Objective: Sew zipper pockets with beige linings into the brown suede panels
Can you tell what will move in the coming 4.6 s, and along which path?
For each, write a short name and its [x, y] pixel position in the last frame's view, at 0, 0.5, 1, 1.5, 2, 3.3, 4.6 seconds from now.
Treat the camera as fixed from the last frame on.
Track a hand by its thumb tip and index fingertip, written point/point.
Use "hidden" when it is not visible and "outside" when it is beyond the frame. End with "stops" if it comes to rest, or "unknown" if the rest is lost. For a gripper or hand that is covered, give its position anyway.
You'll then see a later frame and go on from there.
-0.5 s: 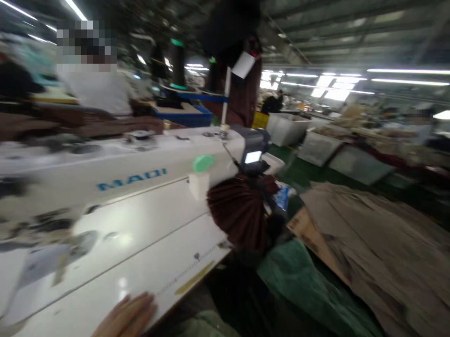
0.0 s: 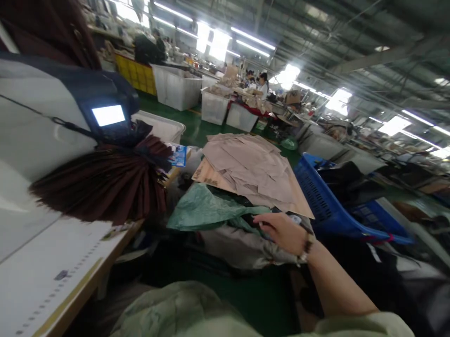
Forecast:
small bundle of brown zippers: hidden [200, 249] outside [103, 323] [110, 322] [116, 312] outside
green plastic bag: [211, 211] [220, 229] stops
right hand: [259, 225]/[251, 224] [257, 239]/[254, 228] outside/[140, 336] [143, 318]/[142, 310] outside/[140, 314] [148, 325]/[149, 301] outside/[132, 304]

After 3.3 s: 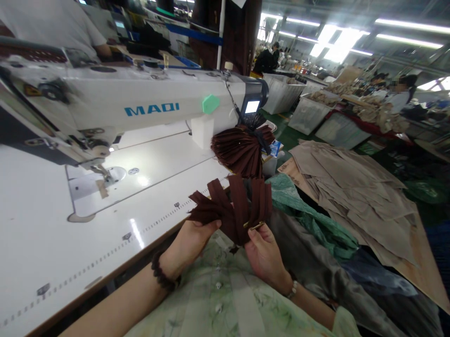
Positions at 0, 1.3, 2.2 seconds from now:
small bundle of brown zippers: [236, 212] [226, 218] [329, 209]
green plastic bag: [306, 213] [306, 213] [320, 217]
right hand: [249, 229]/[249, 220] [240, 249]/[243, 213] [347, 231]/[337, 220]

